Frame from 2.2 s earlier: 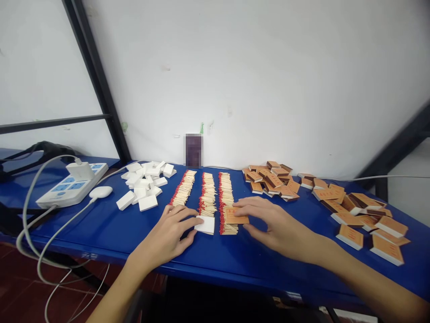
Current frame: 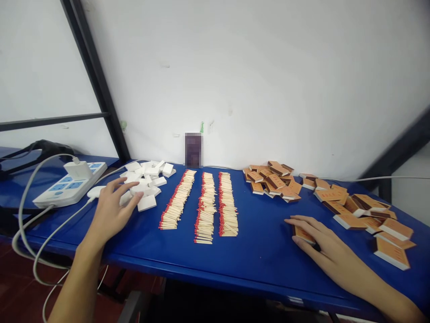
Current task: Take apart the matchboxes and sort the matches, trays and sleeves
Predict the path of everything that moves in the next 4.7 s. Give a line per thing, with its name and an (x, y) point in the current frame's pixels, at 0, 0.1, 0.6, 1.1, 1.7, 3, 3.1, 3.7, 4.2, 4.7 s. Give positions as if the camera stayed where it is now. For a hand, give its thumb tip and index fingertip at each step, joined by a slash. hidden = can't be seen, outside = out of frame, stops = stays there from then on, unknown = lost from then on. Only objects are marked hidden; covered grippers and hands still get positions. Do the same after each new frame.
orange matchbox sleeve: (304, 235) (304, 235) (304, 232) (295, 224) (251, 179) (242, 179) (245, 181) (247, 184) (247, 186) (243, 188)
left hand: (141, 194)/(140, 185) (155, 204)/(155, 189) (201, 231)/(206, 209) (206, 219)/(209, 204) (232, 178)/(236, 175) (210, 174)/(212, 174) (211, 175)/(213, 175) (239, 190)/(246, 180) (238, 191)/(246, 179) (233, 178)/(233, 184)
right hand: (295, 237)/(285, 221) (298, 238)/(286, 220) (302, 238)/(288, 219) (295, 229)/(283, 215) (245, 180)/(242, 174) (245, 180)/(244, 172) (248, 181)/(247, 175) (249, 187)/(242, 172) (254, 188)/(242, 178) (247, 183)/(240, 185)

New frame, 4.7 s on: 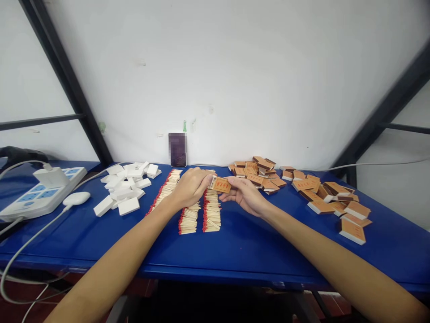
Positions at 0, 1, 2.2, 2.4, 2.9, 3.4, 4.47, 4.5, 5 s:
orange matchbox sleeve: (221, 185) (224, 186) (166, 179) (164, 191) (166, 196) (173, 198) (255, 159) (258, 159) (255, 167)
left hand: (213, 176)/(215, 181) (223, 184)/(223, 176) (163, 189)/(165, 176) (156, 195)/(158, 185) (155, 202)/(158, 191) (156, 205)/(159, 195) (155, 202)/(157, 194) (155, 202)/(157, 194) (153, 195)/(154, 187)
right hand: (227, 180)/(221, 182) (225, 180)/(220, 188) (170, 184)/(170, 173) (171, 196)/(166, 189) (170, 203)/(165, 195) (177, 205)/(174, 198) (256, 163)/(257, 158) (258, 162)/(260, 158) (259, 171)/(259, 169)

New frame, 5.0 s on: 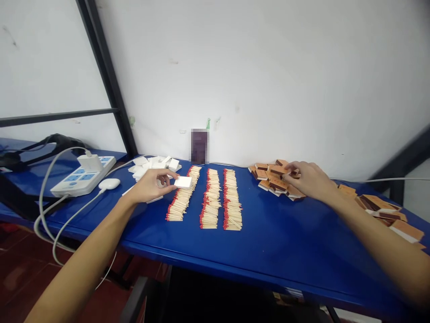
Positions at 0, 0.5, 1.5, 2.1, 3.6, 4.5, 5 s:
white matchbox tray: (183, 182) (155, 167) hidden hidden hidden hidden hidden
orange matchbox sleeve: hidden (340, 206) (295, 207) (268, 183) (266, 186) (264, 187) (241, 186)
left hand: (177, 186)/(177, 180) (160, 169)/(160, 165) (174, 167)/(170, 162) (219, 200)/(219, 198) (212, 199)/(219, 203) (217, 203)/(219, 208) (213, 179)/(218, 179)
right hand: (284, 173)/(283, 172) (339, 206)/(334, 202) (291, 210)/(289, 201) (267, 187)/(265, 176) (265, 191)/(262, 179) (265, 192)/(260, 180) (243, 196)/(238, 181)

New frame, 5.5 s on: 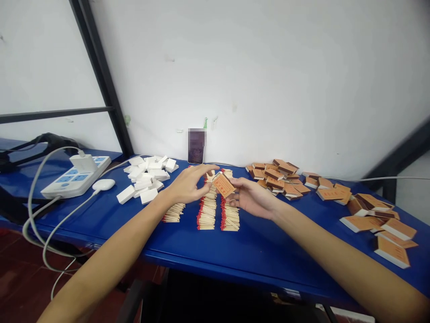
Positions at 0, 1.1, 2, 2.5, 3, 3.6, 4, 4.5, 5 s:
orange matchbox sleeve: (223, 185) (222, 176) (211, 187) (213, 193) (213, 198) (212, 200) (217, 199) (227, 197) (237, 182)
white matchbox tray: hidden hidden hidden (205, 190) (204, 195) (202, 198) (205, 199) (208, 199) (208, 199)
left hand: (208, 184)/(219, 169) (214, 183)/(219, 168) (207, 192)/(209, 180) (208, 200)/(208, 189) (204, 203)/(205, 194) (202, 206)/(202, 196) stops
right hand: (228, 180)/(222, 183) (221, 180)/(222, 169) (221, 191)/(209, 188) (219, 201)/(207, 190) (216, 204)/(208, 197) (215, 208)/(207, 199) (220, 206)/(212, 198) (230, 202)/(220, 192) (241, 186)/(235, 172)

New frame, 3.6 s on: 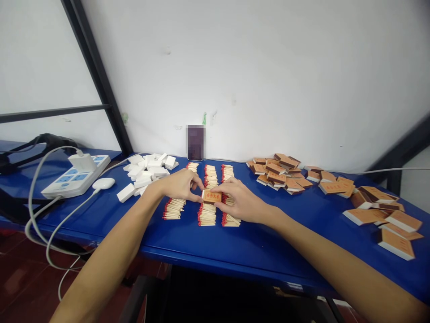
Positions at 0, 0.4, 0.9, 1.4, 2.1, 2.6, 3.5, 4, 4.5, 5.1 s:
orange matchbox sleeve: (212, 196) (218, 195) (228, 193) (238, 177) (287, 160) stops
white matchbox tray: (203, 195) (205, 195) (209, 195) (209, 195) (209, 193) (210, 191) (155, 163) hidden hidden hidden
orange matchbox sleeve: hidden hidden hidden hidden hidden hidden (349, 199) (337, 199) (335, 186) (230, 173)
left hand: (203, 202)/(203, 193) (202, 202)/(202, 193) (201, 201)/(200, 192) (202, 201)/(201, 192) (203, 199)/(200, 191) (202, 196)/(200, 190) (164, 164)/(153, 162) (166, 144)/(160, 154) (186, 138)/(189, 143) (208, 159)/(192, 160)
right hand: (216, 204)/(208, 196) (221, 202)/(213, 194) (231, 198)/(221, 188) (242, 181)/(235, 167) (289, 163)/(294, 159) (287, 163)/(285, 159) (338, 199)/(335, 189) (330, 202)/(321, 197) (326, 191)/(321, 179) (234, 165)/(232, 167)

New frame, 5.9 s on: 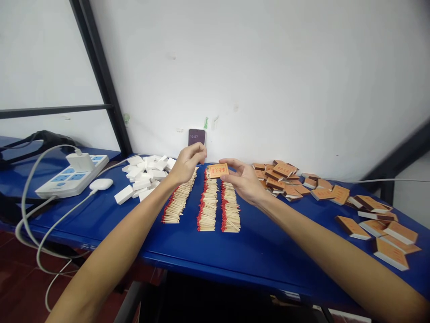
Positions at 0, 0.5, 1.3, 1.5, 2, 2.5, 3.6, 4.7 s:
orange matchbox sleeve: (218, 170) (203, 150) (196, 157) (195, 160) (192, 166) (193, 172) (211, 158) hidden
white matchbox tray: hidden hidden hidden hidden hidden (185, 171) (189, 176) (179, 152)
left hand: (206, 153)/(205, 159) (199, 143)/(202, 143) (199, 162)/(203, 151) (197, 166)/(198, 157) (188, 171)/(191, 162) (185, 176)/(190, 168) (184, 177)/(188, 173) (176, 156)/(177, 154)
right hand: (220, 178)/(220, 162) (200, 159)/(203, 150) (197, 166)/(194, 153) (197, 167)/(193, 158) (191, 171)/(193, 163) (191, 179)/(192, 174) (213, 160)/(213, 161) (310, 176)/(317, 178)

